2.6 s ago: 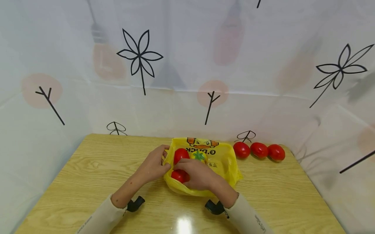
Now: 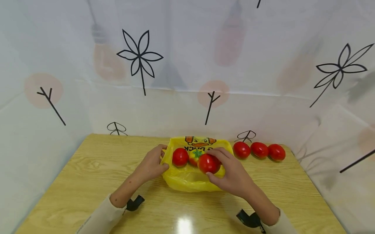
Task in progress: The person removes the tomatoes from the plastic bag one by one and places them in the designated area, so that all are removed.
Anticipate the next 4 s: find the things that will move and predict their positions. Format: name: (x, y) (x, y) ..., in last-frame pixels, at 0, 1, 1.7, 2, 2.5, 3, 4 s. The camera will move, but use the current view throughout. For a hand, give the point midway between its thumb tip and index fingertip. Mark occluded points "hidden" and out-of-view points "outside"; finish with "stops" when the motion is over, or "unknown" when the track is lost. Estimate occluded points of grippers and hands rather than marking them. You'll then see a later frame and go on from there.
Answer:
red tomato: (209, 164) (240, 155) (249, 157) (249, 159) (248, 163) (247, 165) (247, 166)
right hand: (212, 165) (245, 155) (255, 157) (253, 160) (251, 164) (250, 166) (248, 159)

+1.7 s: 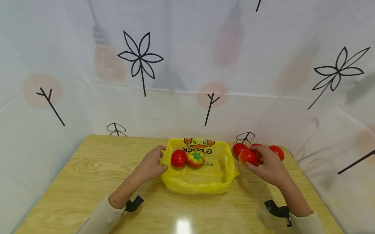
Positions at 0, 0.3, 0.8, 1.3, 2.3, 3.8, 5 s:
red tomato: (248, 158) (248, 160) (247, 164) (246, 166) stops
right hand: (254, 158) (252, 161) (250, 165) (249, 167) (247, 160) (212, 158) (199, 159)

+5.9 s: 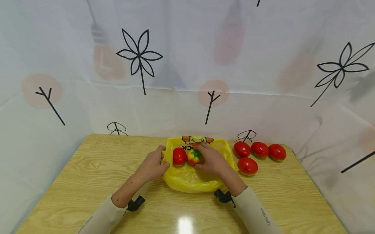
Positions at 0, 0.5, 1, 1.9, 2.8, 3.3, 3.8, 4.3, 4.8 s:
yellow-red tomato with green stem: (195, 157) (196, 157) (199, 156) (208, 157) (225, 159) (237, 159) (253, 161) (263, 159) (268, 161)
right hand: (200, 159) (200, 158) (202, 157) (213, 160) (230, 162) (242, 162) (258, 163) (268, 162) (272, 161)

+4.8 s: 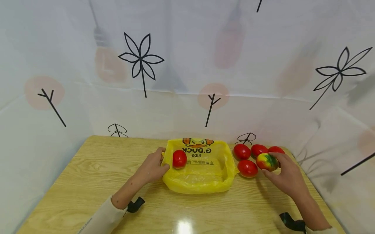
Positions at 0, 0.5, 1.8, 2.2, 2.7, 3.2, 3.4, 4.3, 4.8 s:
right hand: (272, 164) (273, 168) (273, 169) (269, 164) (255, 161) (233, 158) (224, 158) (186, 157) (181, 158)

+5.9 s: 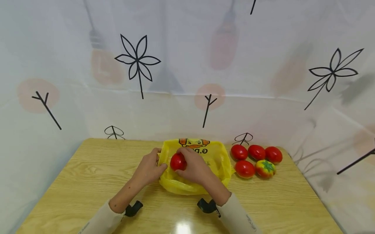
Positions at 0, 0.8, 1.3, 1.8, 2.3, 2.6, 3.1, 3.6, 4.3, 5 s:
red tomato: (179, 162) (190, 161) (198, 160) (209, 159) (223, 158) (231, 159) (244, 159) (256, 163) (276, 163) (288, 166)
right hand: (181, 163) (192, 162) (201, 162) (213, 160) (228, 160) (236, 161) (249, 161) (261, 163) (282, 163) (295, 164)

